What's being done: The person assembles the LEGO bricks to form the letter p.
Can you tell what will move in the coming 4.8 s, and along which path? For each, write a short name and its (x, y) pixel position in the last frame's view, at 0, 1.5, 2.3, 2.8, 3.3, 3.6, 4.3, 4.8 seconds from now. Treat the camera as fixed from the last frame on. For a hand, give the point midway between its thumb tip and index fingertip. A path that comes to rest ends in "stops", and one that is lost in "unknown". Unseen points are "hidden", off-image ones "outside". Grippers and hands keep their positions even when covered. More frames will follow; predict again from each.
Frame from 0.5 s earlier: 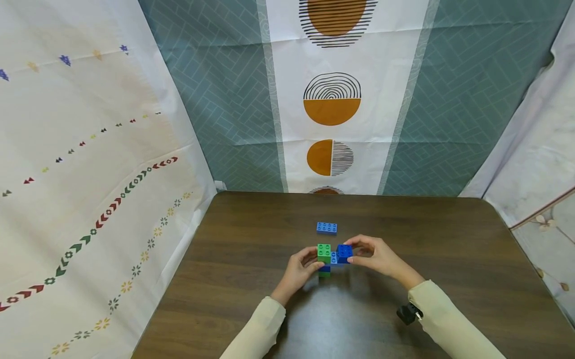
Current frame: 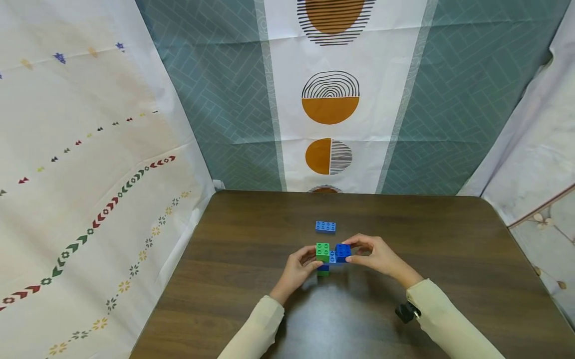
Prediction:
right hand: (343, 252) (342, 253) (338, 252) (341, 252) (343, 251) (341, 252) (340, 253) (342, 240)

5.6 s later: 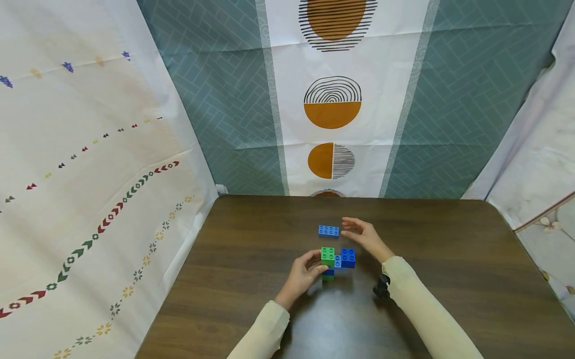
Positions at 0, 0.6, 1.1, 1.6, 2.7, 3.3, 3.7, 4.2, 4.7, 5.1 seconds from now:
light blue rectangular LEGO brick: (329, 230) (329, 230) (328, 230) (329, 229) (331, 224) (334, 231) (336, 235) (336, 244) (334, 249) (335, 251)
right hand: (341, 226) (334, 230) (333, 231) (334, 231) (338, 226) (342, 232) (344, 236) (343, 244) (342, 250) (339, 252)

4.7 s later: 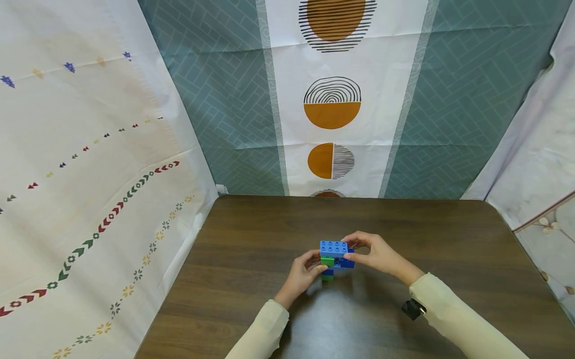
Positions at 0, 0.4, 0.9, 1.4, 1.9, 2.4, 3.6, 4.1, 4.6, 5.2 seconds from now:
dark blue square LEGO brick: (347, 261) (347, 263) (350, 254) (351, 253) (351, 253) (351, 253) (349, 259) (347, 252) (343, 248) (341, 247)
light blue rectangular LEGO brick: (333, 248) (334, 250) (335, 251) (334, 250) (335, 250) (334, 250) (334, 252) (334, 242) (331, 235) (329, 235)
left hand: (324, 261) (324, 260) (325, 260) (324, 260) (325, 260) (325, 260) (321, 263) (319, 256) stops
right hand: (341, 250) (339, 252) (336, 252) (333, 252) (332, 252) (332, 252) (352, 258) (350, 250) (348, 245) (344, 245)

